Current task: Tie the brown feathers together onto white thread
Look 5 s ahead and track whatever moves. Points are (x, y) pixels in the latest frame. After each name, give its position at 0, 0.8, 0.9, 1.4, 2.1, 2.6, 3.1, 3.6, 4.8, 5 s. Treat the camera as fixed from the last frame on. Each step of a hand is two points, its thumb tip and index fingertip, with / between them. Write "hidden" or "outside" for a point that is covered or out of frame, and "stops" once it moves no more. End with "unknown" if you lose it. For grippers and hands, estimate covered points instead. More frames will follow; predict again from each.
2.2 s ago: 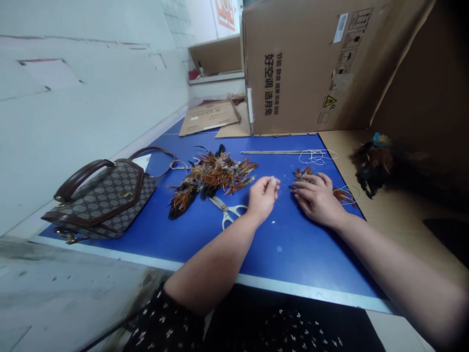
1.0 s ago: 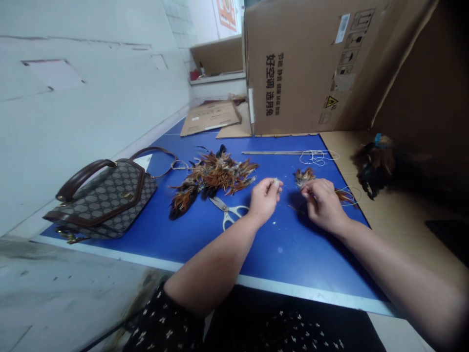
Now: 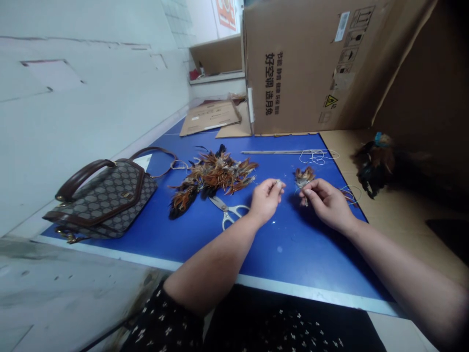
small bunch of brown feathers: (303, 199) (296, 211) (296, 211) (290, 206) (292, 198) (295, 199) (294, 201) (294, 202) (288, 201) (287, 198)
left hand: (284, 182)/(284, 187) (307, 204)/(306, 210) (306, 204)/(306, 209) (301, 197)/(299, 203) (295, 190)/(299, 191) (299, 194)/(303, 191) (301, 193)/(303, 195) (300, 194)/(303, 193) (295, 188)/(297, 190) (294, 188)/(295, 190)
right hand: (306, 190)/(305, 193) (304, 192)/(302, 190) (304, 191)/(303, 189) (306, 197)/(301, 190) (301, 193)/(301, 194) (301, 195)/(302, 201) (300, 194)/(303, 206) (299, 194)/(302, 206) (292, 202)/(296, 209) (302, 195)/(301, 194)

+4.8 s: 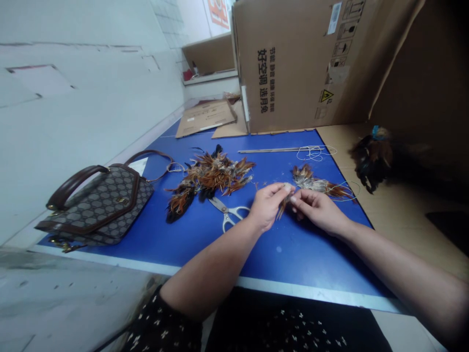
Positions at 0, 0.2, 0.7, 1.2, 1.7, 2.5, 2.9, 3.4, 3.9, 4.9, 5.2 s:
small bunch of brown feathers: (286, 199) (284, 197) (288, 203) (288, 203) (289, 217) (290, 215) (287, 207) (288, 210) (290, 213) (306, 193) (304, 193)
white-handled scissors: (226, 210) (226, 210) (226, 210) (226, 210) (226, 210) (226, 210) (226, 210) (226, 210) (226, 210) (216, 213) (188, 213)
left hand: (292, 187)/(294, 188) (291, 186)/(292, 188) (297, 193)/(296, 199) (299, 194)/(297, 200) (305, 212)/(298, 216) (306, 208)/(301, 214) (299, 196)/(294, 205) (301, 200)/(296, 208) (305, 204)/(300, 215) (246, 223)/(252, 213) (223, 214)/(228, 206)
right hand: (289, 201)/(294, 207) (299, 193)/(298, 192) (299, 196)/(294, 190) (300, 197)/(294, 192) (306, 212)/(293, 209) (304, 204)/(303, 207) (303, 200)/(292, 190) (303, 203)/(291, 190) (305, 201)/(303, 205) (321, 183)/(320, 186) (320, 184)/(319, 188)

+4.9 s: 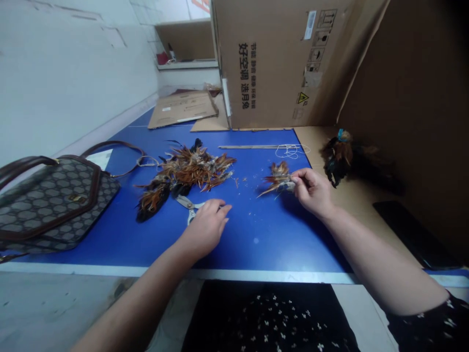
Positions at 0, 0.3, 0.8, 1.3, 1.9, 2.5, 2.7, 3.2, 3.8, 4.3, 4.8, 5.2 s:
small bunch of brown feathers: (281, 188) (280, 188) (279, 193) (273, 195) (272, 197) (271, 199) (271, 198) (270, 196) stops
white-handled scissors: (193, 208) (162, 209) stops
left hand: (225, 218)/(231, 207) (201, 210)/(207, 202) (281, 195)/(286, 194) (274, 194)/(282, 191) (272, 198)/(273, 208) (275, 199)/(273, 206) (276, 199)/(272, 205) (276, 195)/(272, 203) (275, 197)/(272, 204) (275, 195)/(275, 200) (276, 194)/(273, 204) (274, 191)/(273, 195)
right hand: (295, 178)/(293, 181) (294, 179)/(292, 183) (287, 190)/(285, 191) (283, 193)/(279, 195) (281, 195)/(278, 197) (283, 196)/(275, 197) (281, 197)/(273, 195) (282, 197)/(272, 190) (281, 197)/(271, 189) (279, 195)/(273, 185) (279, 197)/(270, 188) (281, 195)/(273, 182)

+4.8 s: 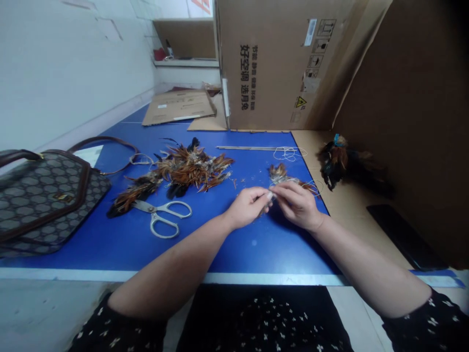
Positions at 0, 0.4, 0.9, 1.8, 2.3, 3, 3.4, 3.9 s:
left hand: (275, 195)/(272, 206) (274, 193)/(272, 197) (273, 193)/(268, 199) (272, 189)/(270, 195) (271, 188)/(269, 195) (269, 188)/(269, 197) (274, 195)/(272, 200) (271, 199)/(273, 206)
right hand: (278, 199)/(269, 190) (280, 197)/(273, 183) (277, 200)/(266, 188) (277, 196)/(269, 185) (278, 197)/(271, 181) (276, 199)/(267, 185) (278, 197)/(269, 191) (277, 195)/(277, 199)

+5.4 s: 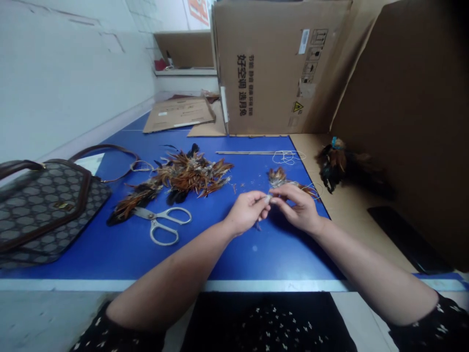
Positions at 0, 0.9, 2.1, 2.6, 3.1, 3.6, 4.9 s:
small bunch of brown feathers: (265, 204) (264, 200) (267, 206) (263, 201) (262, 199) (256, 191) (261, 204)
left hand: (273, 197)/(269, 206) (271, 194)/(269, 203) (274, 203)/(268, 212) (270, 197)/(267, 206) (268, 193)/(267, 202) (258, 185)/(262, 189) (265, 190)/(267, 197)
right hand: (275, 200)/(271, 194) (274, 204)/(264, 191) (276, 200)/(273, 201) (274, 202)/(266, 196) (275, 203)/(264, 191) (278, 200)/(276, 204) (276, 199)/(274, 201)

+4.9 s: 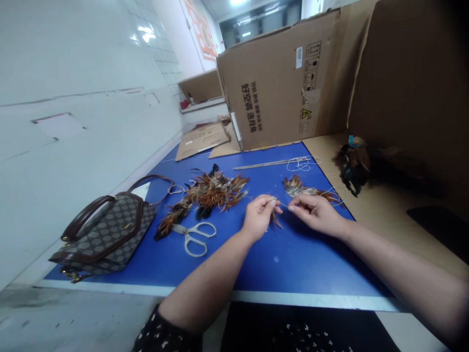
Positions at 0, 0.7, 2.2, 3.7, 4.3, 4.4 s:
small bunch of brown feathers: (276, 214) (281, 219) (279, 220) (270, 207) stops
left hand: (278, 200)/(281, 207) (285, 203)/(286, 207) (286, 206)/(286, 210) (274, 197)/(274, 200) (271, 193)/(270, 197) (271, 193)/(270, 196)

